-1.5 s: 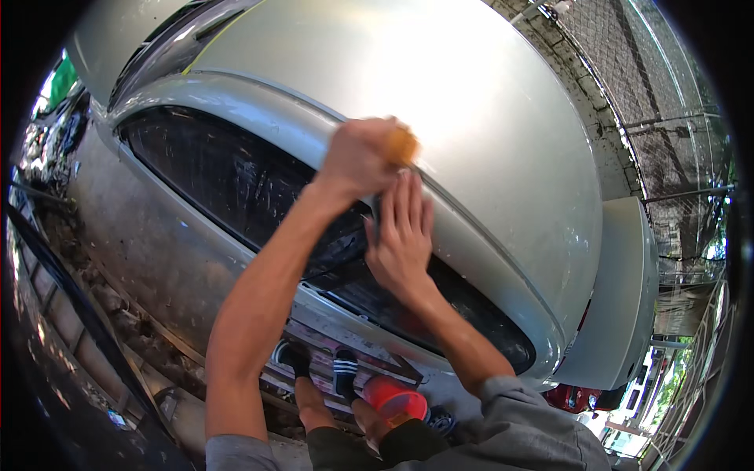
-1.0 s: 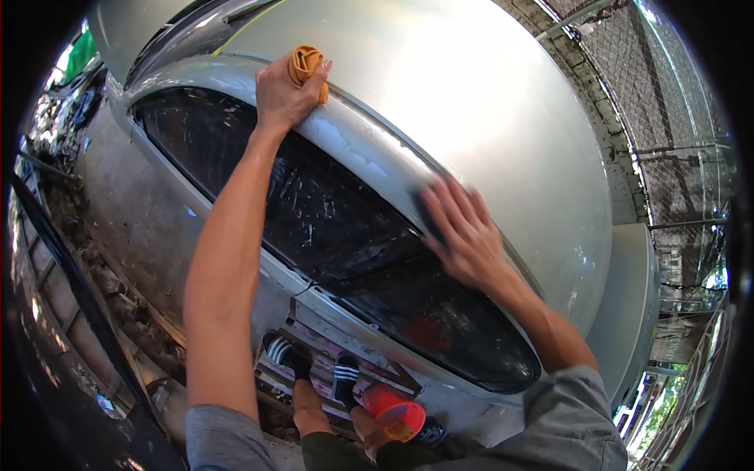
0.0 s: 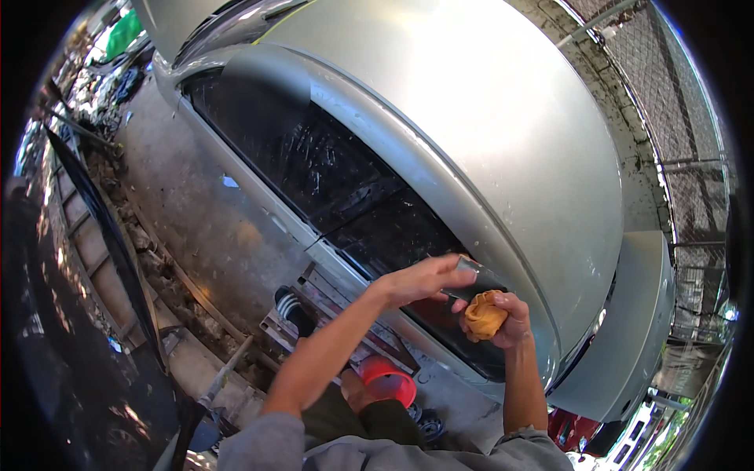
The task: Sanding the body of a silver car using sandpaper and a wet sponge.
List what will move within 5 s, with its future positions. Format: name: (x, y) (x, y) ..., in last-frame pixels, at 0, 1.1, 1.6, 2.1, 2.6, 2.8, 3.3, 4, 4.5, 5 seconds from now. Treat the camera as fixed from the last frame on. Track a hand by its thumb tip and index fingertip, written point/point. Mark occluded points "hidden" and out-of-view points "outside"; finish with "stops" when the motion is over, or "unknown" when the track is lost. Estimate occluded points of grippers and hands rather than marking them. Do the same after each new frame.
orange sponge cloth: (484, 316) (436, 143) (530, 156) (525, 160) (533, 156) (535, 154) (537, 150) (427, 113) stops
dark gray sandpaper: (467, 270) (377, 104) (440, 156) (372, 112) (415, 165) (449, 203) (409, 168) (445, 195) (458, 219) (371, 126)
left hand: (474, 272)/(479, 274) (410, 133)/(382, 108) (453, 178)/(428, 151) (412, 141)/(377, 121) (446, 183)/(409, 171) (471, 212)/(436, 194) (442, 190)/(402, 175) (462, 204)/(425, 186) (472, 219)/(439, 198) (414, 151)/(376, 134)
right hand: (502, 286)/(469, 286) (428, 148)/(423, 142) (520, 151)/(526, 141) (513, 160)/(525, 142) (519, 158)/(528, 145) (519, 154)/(527, 143) (519, 150)/(526, 141) (411, 124)/(422, 101) stops

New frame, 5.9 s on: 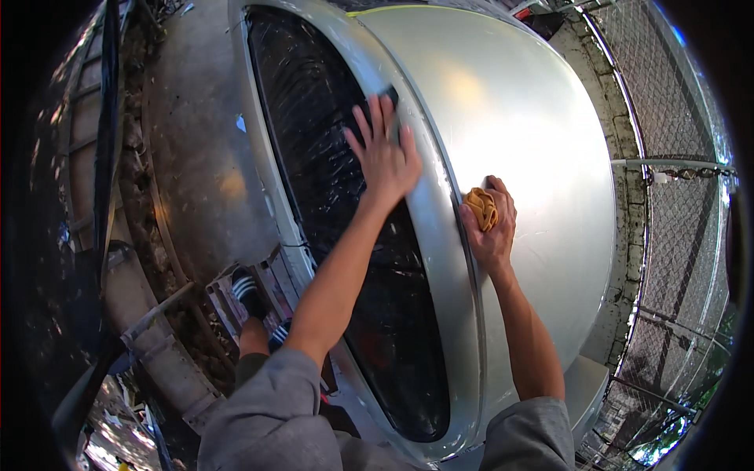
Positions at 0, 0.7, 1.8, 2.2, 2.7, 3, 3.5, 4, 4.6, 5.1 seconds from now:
orange sponge cloth: (479, 208) (481, 211) (434, 107) (461, 95) (455, 90) (451, 88) (462, 84) (463, 95) (460, 104) (452, 100)
dark gray sandpaper: (388, 104) (424, 136) (384, 64) (425, 140) (437, 200) (433, 200) (415, 165) (402, 158) (382, 79) (345, 36)
left hand: (422, 158)/(396, 125) (431, 162)/(425, 132) (394, 83)/(387, 60) (428, 151)/(419, 114) (448, 206)/(438, 169) (448, 231)/(443, 196) (443, 225)/(418, 187) (422, 167)/(394, 134) (387, 76)/(378, 55) (356, 49)/(344, 33)
right hand: (464, 210)/(484, 193) (467, 211)/(484, 188) (422, 108)/(435, 85) (453, 95)/(468, 86) (445, 88)/(460, 82) (443, 86)/(460, 79) (447, 80)/(466, 76) (453, 91)/(467, 86) (450, 102)/(466, 91) (441, 102)/(459, 89)

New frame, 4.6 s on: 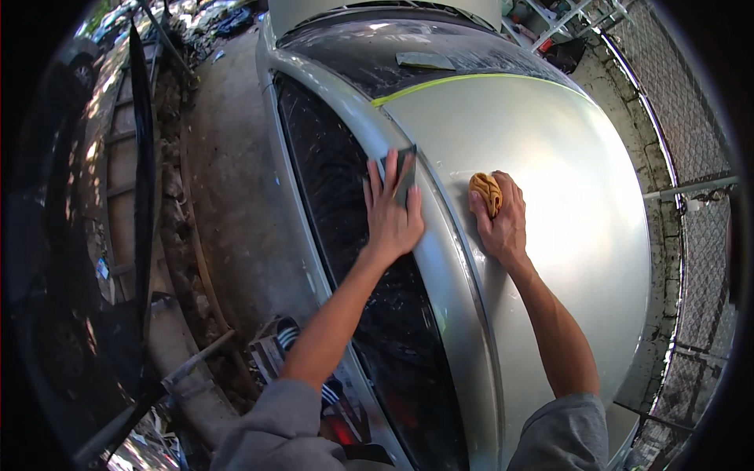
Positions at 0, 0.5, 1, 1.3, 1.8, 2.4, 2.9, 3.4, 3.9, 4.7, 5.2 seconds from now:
orange sponge cloth: (485, 193) (476, 190) (470, 186) (471, 186) (477, 185) (481, 187) (485, 192) stops
dark gray sandpaper: (402, 168) (358, 116) (346, 115) (364, 138) (419, 210) (413, 217) (375, 163) (341, 121) (349, 122) (357, 109) (359, 120)
left hand: (407, 167)/(395, 139) (371, 133)/(357, 110) (371, 138)/(359, 114) (394, 170)/(383, 139) (433, 232)/(422, 194) (426, 222)/(406, 186) (377, 157)/(356, 136) (356, 133)/(336, 117) (366, 125)/(341, 110) (381, 129)/(366, 104) (371, 133)/(361, 109)

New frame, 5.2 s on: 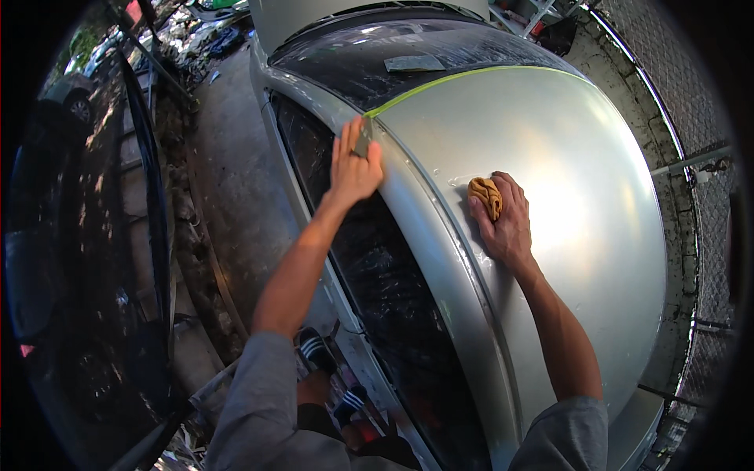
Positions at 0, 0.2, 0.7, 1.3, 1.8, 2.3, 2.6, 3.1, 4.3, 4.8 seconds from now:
dark gray sandpaper: (364, 137) (415, 187) (399, 168) (385, 156) (374, 154) (379, 164) (404, 182) (409, 207) (354, 142) (354, 126)
left hand: (377, 148)/(364, 125) (414, 188)/(403, 155) (405, 176)/(388, 149) (389, 152)/(374, 131) (386, 158)/(363, 141) (390, 164)/(360, 150) (418, 194)/(383, 170) (451, 258)/(420, 224) (374, 149)/(346, 138) (383, 142)/(362, 122)

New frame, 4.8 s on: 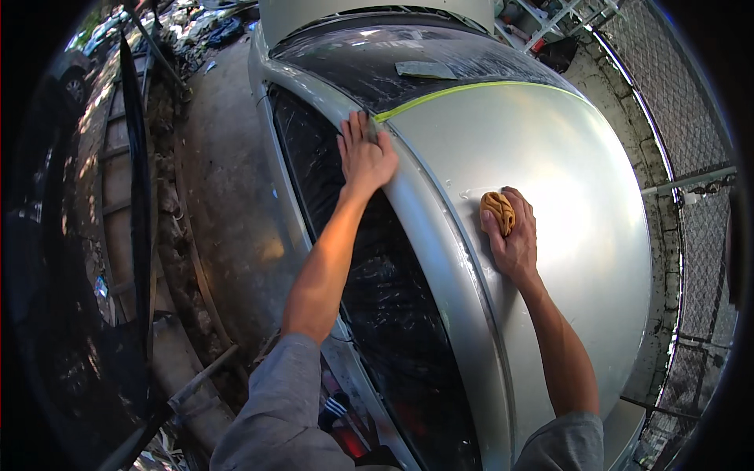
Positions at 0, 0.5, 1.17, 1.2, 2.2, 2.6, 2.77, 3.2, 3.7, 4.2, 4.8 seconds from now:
orange sponge cloth: (497, 212) (494, 211) (499, 316) (500, 318) (524, 452) (521, 455) (521, 455) (526, 456) (526, 454) (518, 372) (519, 380)
dark gray sandpaper: (369, 127) (368, 132) hidden hidden (492, 352) (478, 408) (466, 368) (480, 387) (460, 311) (450, 264) (444, 243)
left hand: (398, 147)/(376, 124) (394, 152)/(377, 126) (472, 277)/(468, 234) (480, 286)/(477, 243) (502, 390)/(499, 364) (490, 414)/(474, 391) (486, 393)/(464, 363) (490, 383)/(468, 357) (485, 341)/(459, 313) (479, 305)/(449, 273) unknown
right hand: (489, 215)/(503, 198) (482, 218)/(504, 188) (491, 315)/(488, 316) (493, 319)/(491, 320) (520, 449)/(536, 443) (517, 452)/(534, 445) (517, 452)/(534, 445) (521, 454)/(538, 445) (523, 452)/(540, 444) (514, 376)/(529, 364) (515, 377)/(527, 366)

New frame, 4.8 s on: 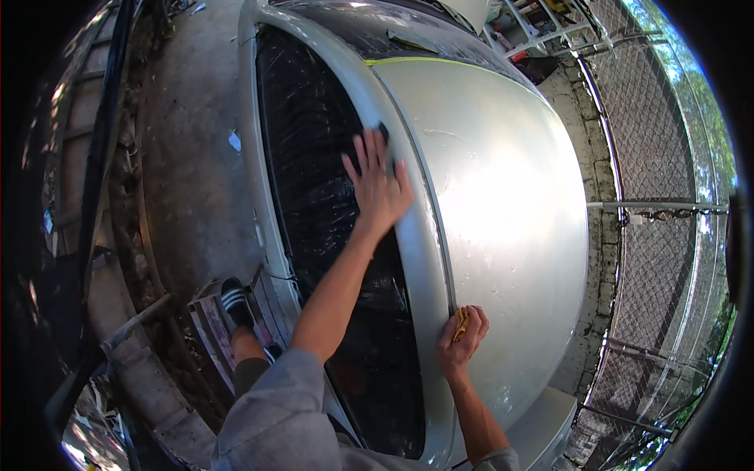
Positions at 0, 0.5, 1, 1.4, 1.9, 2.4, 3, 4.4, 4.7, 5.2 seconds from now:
orange sponge cloth: (459, 324) (464, 330) (466, 334) (462, 337) (458, 335) (457, 321) (459, 341) (461, 409) (464, 410) (468, 409)
dark gray sandpaper: (399, 177) (396, 163) (376, 120) (368, 101) (373, 112) (392, 134) (416, 201) (436, 289) (437, 332) (427, 330)
right hand: (455, 321)/(467, 310) (461, 326)/(472, 314) (459, 330)/(470, 317) (452, 332)/(466, 319) (453, 333)/(465, 320) (447, 327)/(463, 314) (453, 343)/(468, 334) (456, 405)/(474, 399) (457, 406)/(475, 400) (463, 406)/(479, 401)

